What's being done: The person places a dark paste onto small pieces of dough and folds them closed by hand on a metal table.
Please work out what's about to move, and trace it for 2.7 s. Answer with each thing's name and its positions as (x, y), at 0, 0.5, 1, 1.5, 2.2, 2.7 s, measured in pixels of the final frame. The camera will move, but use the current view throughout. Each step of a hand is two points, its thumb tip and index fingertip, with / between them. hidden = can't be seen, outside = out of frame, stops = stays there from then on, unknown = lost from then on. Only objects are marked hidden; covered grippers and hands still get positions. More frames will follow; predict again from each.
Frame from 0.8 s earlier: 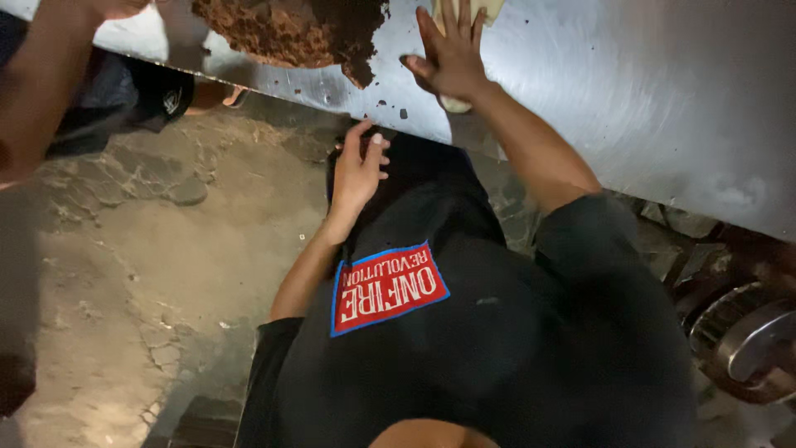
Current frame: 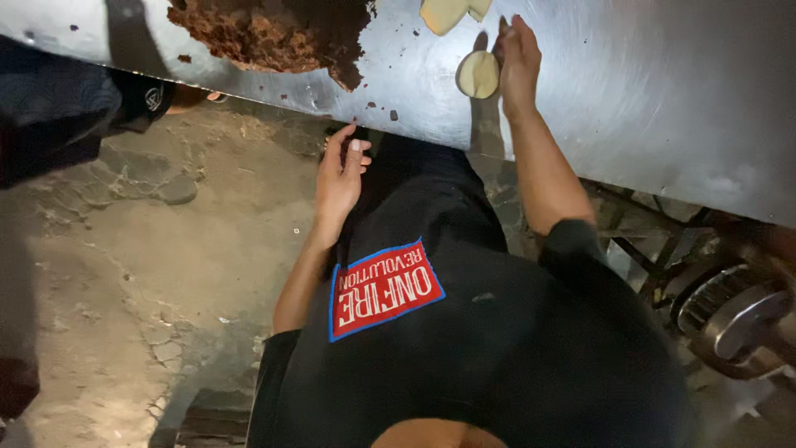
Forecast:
round pale dough piece: (478, 75) (383, 87) (437, 113) (481, 133) (349, 119) (266, 123)
left hand: (356, 144)/(352, 130) (348, 139)/(343, 125) (357, 123)/(351, 105) (435, 90)/(429, 46) (282, 58)/(328, 75) (250, 123)/(256, 104)
right hand: (500, 37)/(499, 28) (395, 94)/(372, 53) (401, 19)/outside (468, 128)/(467, 101) (335, 86)/(350, 96) (316, 120)/(268, 106)

